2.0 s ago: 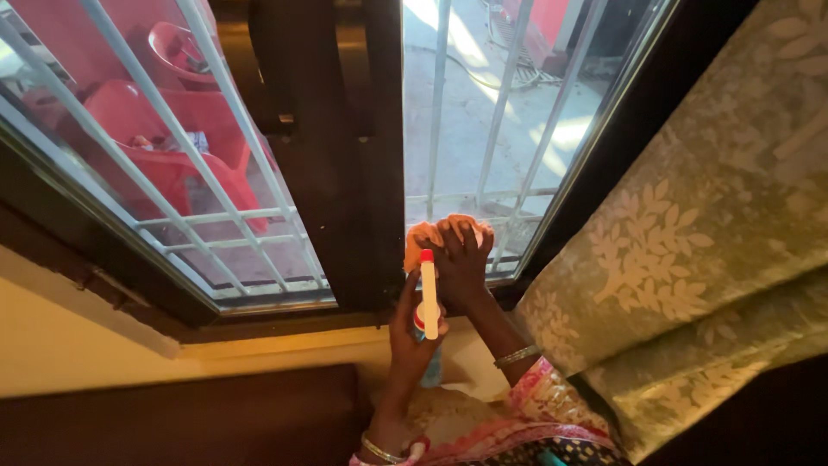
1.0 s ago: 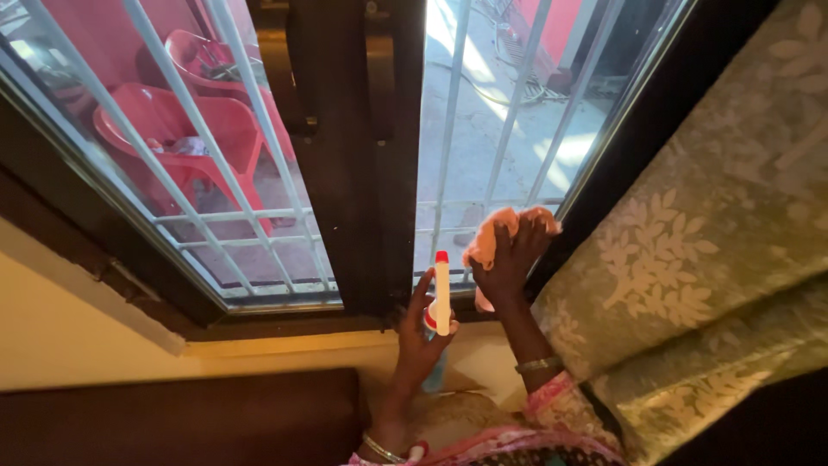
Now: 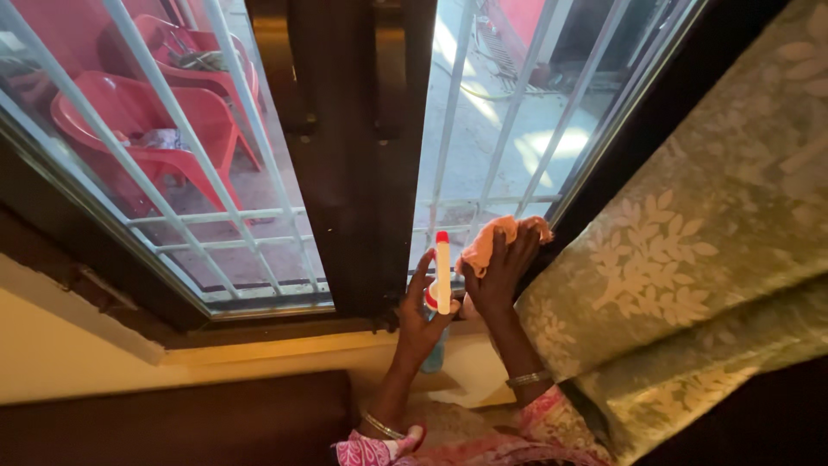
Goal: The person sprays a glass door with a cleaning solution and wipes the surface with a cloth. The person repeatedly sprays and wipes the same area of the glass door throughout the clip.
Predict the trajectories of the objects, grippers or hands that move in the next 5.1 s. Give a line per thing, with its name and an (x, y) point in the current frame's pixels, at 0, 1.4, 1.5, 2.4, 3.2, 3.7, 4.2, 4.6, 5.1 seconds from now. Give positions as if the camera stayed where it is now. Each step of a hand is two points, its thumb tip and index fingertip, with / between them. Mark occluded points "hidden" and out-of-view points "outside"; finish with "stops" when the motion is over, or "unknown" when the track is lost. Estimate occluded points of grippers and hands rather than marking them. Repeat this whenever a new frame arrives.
spray bottle with white head and red nozzle: (439, 299) (433, 318) (432, 319) (430, 325) (434, 321) (437, 321) (448, 323) (445, 320) (441, 322)
orange cleaning cloth: (505, 242) (499, 252) (489, 237) (459, 270) (455, 243) (498, 244) (507, 243) (511, 233) (492, 236)
left hand: (458, 304)/(428, 253) (452, 323)/(424, 270) (450, 324)/(420, 272) (448, 327)/(419, 275) (452, 325)/(425, 275) (456, 325)/(426, 274) (467, 327)/(438, 275) (464, 325)/(435, 274) (459, 325)/(429, 274)
right hand: (463, 263)/(501, 234) (460, 259)/(498, 236) (449, 249)/(481, 227) (427, 287)/(435, 264) (431, 270)/(433, 248) (461, 270)/(481, 240) (471, 260)/(501, 231) (474, 254)/(511, 224) (448, 255)/(488, 223)

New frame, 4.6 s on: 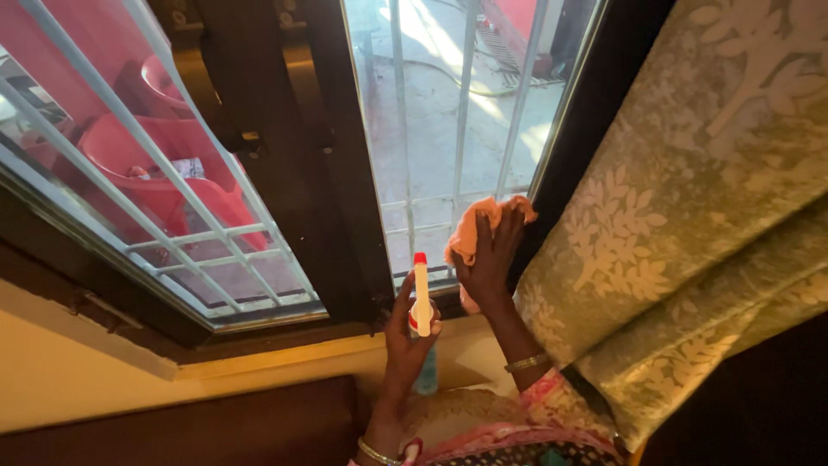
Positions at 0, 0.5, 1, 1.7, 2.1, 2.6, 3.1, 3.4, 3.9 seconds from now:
orange cleaning cloth: (488, 228) (469, 232) (477, 260) (484, 242) (472, 265) (455, 274) (439, 277) (430, 240) (434, 253)
left hand: (440, 322)/(411, 274) (437, 322)/(405, 275) (432, 321)/(401, 273) (443, 325)/(412, 272) (441, 323)/(411, 273) (437, 320)/(406, 267) (440, 331)/(403, 280) (446, 340)/(403, 287) (451, 336)/(408, 282)
right hand: (454, 252)/(486, 218) (428, 255)/(463, 220) (436, 277)/(450, 246) (449, 265)/(467, 238) (441, 279)/(455, 252) (422, 300)/(425, 277) (417, 301)/(420, 277) (415, 265)/(421, 240) (418, 270)/(426, 244)

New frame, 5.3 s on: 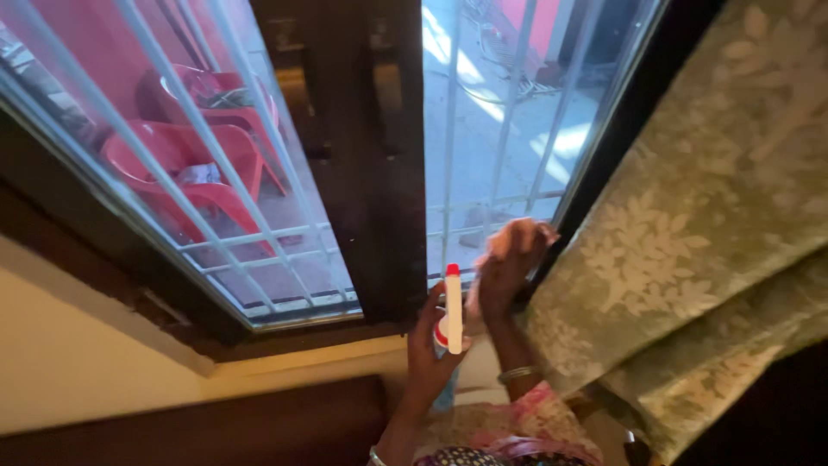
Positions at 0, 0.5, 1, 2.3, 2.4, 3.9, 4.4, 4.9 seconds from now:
orange cleaning cloth: (517, 245) (523, 243) (522, 247) (457, 261) (461, 257) (512, 268) stops
left hand: (471, 338)/(440, 285) (479, 328)/(439, 278) (487, 326)/(446, 278) (462, 332)/(429, 291) (461, 332)/(428, 289) (478, 332)/(447, 286) (476, 325)/(443, 282) (471, 320)/(438, 279)
right hand: (479, 254)/(501, 232) (489, 247)/(513, 225) (490, 259)/(508, 234) (430, 291)/(431, 265) (431, 284)/(431, 257) (489, 284)/(507, 259) (482, 286)/(500, 263) (481, 283)/(501, 261)

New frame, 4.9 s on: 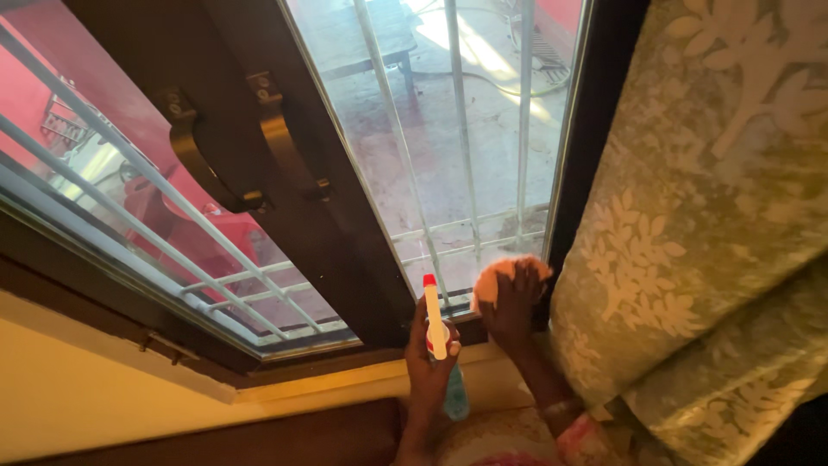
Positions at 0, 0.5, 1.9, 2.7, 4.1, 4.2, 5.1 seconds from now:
spray bottle with white head and red nozzle: (439, 340) (440, 343) (428, 360) (432, 361) (436, 353) stops
orange cleaning cloth: (510, 278) (503, 271) (453, 281) (449, 289) (508, 270) (502, 285) (481, 278)
left hand: (458, 341)/(425, 299) (460, 344)/(427, 299) (448, 358)/(412, 312) stops
right hand: (482, 297)/(501, 271) (471, 289)/(493, 263) (430, 308)/(427, 277) (424, 304)/(418, 282) (472, 289)/(497, 259) (472, 299)/(497, 269) (445, 302)/(462, 269)

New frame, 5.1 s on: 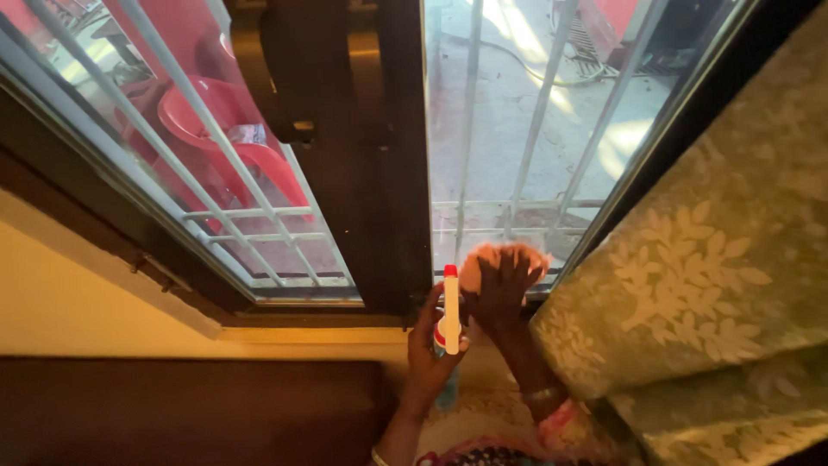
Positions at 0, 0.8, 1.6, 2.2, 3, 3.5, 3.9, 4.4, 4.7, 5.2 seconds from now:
spray bottle with white head and red nozzle: (449, 335) (448, 342) (453, 341) (460, 336) (475, 341) (465, 347) (465, 353) (455, 350) (458, 339) (453, 335)
orange cleaning cloth: (503, 267) (474, 270) (477, 280) (514, 280) (538, 245) (539, 243) (533, 249) (538, 252) (523, 287) (516, 280)
left hand: (468, 341)/(439, 287) (464, 343)/(437, 291) (472, 346)/(443, 292) (481, 343)/(450, 285) (494, 350)/(466, 293) (486, 356)/(455, 295) (484, 361)/(452, 301) (476, 362)/(445, 299) (478, 355)/(449, 292) (472, 346)/(448, 288)
right hand: (460, 284)/(485, 253) (447, 287)/(449, 263) (447, 299)/(453, 270) (472, 294)/(495, 263) (491, 263)/(535, 235) (497, 262)/(533, 233) (490, 264)/(523, 234) (503, 266)/(531, 238) (490, 297)/(513, 271) (477, 289)/(496, 264)

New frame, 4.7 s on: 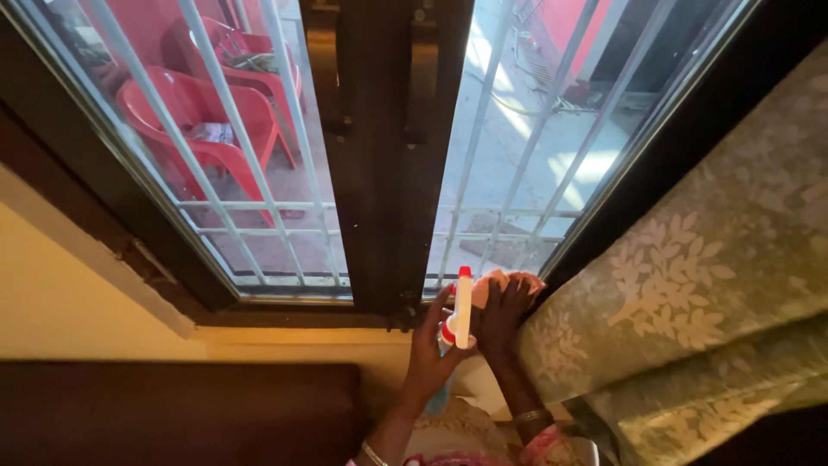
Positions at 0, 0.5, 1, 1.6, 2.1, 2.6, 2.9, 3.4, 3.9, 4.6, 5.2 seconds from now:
spray bottle with white head and red nozzle: (457, 331) (451, 329) (442, 332) (436, 337) (445, 337) (449, 335) (446, 339) (447, 337) (457, 321) (451, 328) (453, 329)
orange cleaning cloth: (505, 289) (499, 281) (465, 289) (467, 277) (467, 283) (468, 290) (482, 254) (504, 254) (519, 260) (509, 285) (506, 290)
left hand: (475, 346)/(448, 288) (469, 338)/(446, 285) (458, 337)/(433, 285) (453, 346)/(424, 291) (463, 345)/(436, 291) (467, 346)/(442, 293) (464, 347)/(443, 295) (462, 344)/(439, 294) (473, 330)/(447, 275) (467, 335)/(443, 285) (470, 338)/(445, 286)
right hand: (474, 298)/(496, 274) (463, 291)/(481, 267) (434, 298)/(441, 273) (444, 282)/(447, 258) (440, 294)/(445, 268) (438, 306)/(444, 278) (447, 277)/(460, 248) (463, 272)/(486, 245) (477, 274)/(507, 250) (475, 295)/(500, 270) (469, 299)/(495, 276)

